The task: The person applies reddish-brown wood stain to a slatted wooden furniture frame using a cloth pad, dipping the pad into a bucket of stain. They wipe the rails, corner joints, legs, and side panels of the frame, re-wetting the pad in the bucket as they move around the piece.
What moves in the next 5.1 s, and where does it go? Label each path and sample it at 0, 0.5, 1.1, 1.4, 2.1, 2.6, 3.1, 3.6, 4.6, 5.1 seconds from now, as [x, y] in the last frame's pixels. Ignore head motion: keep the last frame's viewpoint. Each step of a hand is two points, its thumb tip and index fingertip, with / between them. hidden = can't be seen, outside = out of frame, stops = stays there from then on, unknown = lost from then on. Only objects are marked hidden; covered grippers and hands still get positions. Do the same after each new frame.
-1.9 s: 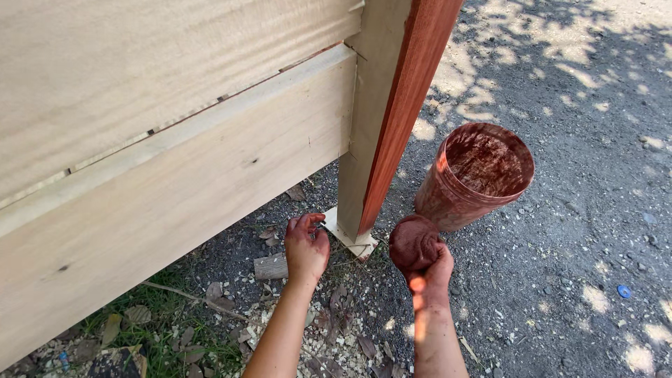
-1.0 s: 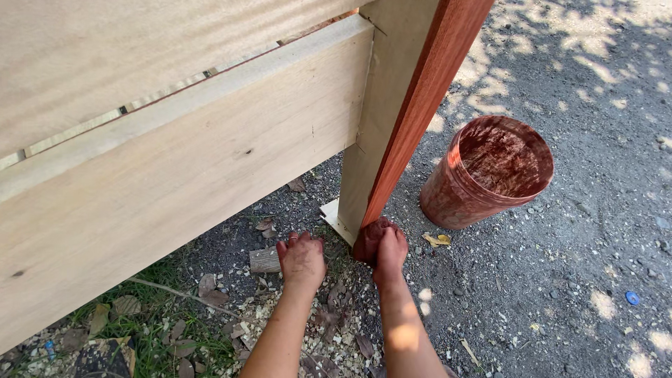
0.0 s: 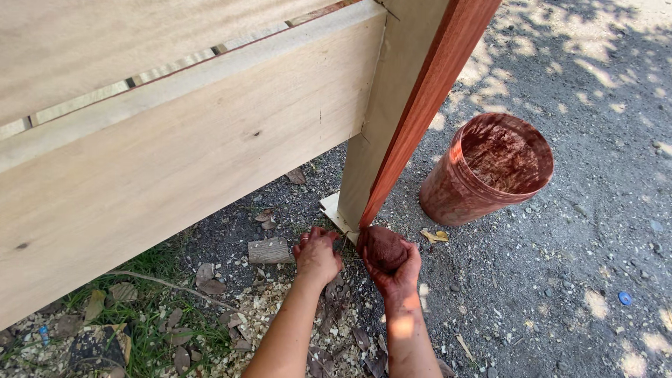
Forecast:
stain-soaked cloth pad: [383, 248] [380, 244] [357, 236] [410, 216] [375, 216] [440, 82] hidden hidden hidden hidden
left hand: [334, 259]/[336, 239] [328, 250]/[329, 229] [315, 241]/[321, 221] [316, 237]/[323, 219] [317, 230]/[322, 209] [355, 205]/[358, 181] [424, 87]/[414, 64] outside outside outside
right hand: [402, 237]/[386, 226] [402, 235]/[386, 224] [368, 217]/[363, 212] [428, 217]/[418, 202] [386, 199]/[391, 191] [457, 41]/[460, 42] unknown

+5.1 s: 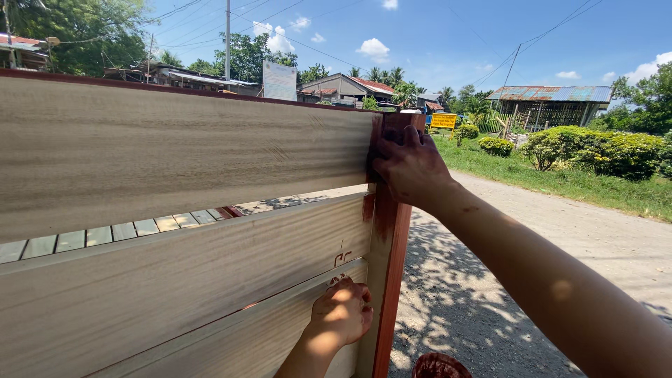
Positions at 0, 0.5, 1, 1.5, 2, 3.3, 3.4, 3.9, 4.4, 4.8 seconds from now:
stain-soaked cloth pad: [386, 152] [403, 95] [386, 272] [391, 138] [386, 275] [382, 317] [376, 343] outside outside outside
left hand: [367, 309]/[362, 297] [373, 313]/[369, 304] [347, 352]/[344, 346] [338, 355]/[336, 349] outside/[337, 376] outside/[341, 376] outside outside outside outside
right hand: [395, 178]/[383, 168] [403, 128]/[392, 104] [370, 288]/[366, 265] [385, 160]/[380, 149] [373, 302]/[368, 278] [367, 347]/[360, 326] [365, 377]/[360, 356] outside outside outside

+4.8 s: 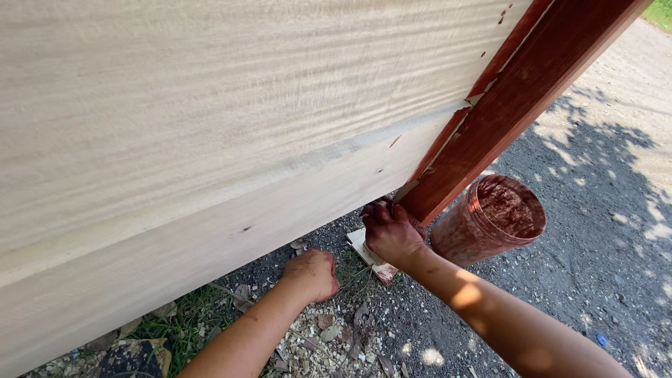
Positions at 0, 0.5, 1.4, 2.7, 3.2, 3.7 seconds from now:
stain-soaked cloth pad: [386, 216] [378, 208] [389, 204] [369, 245] [407, 281] [361, 300]
left hand: [331, 282]/[329, 276] [326, 276]/[321, 271] [331, 286]/[327, 280] [316, 293]/[313, 282] [326, 299]/[326, 269] [360, 276]/[327, 270]
right hand: [376, 240]/[378, 229] [382, 228]/[365, 203] [386, 225]/[371, 213] [355, 260]/[352, 245] [392, 288]/[367, 257] [379, 294]/[363, 283]

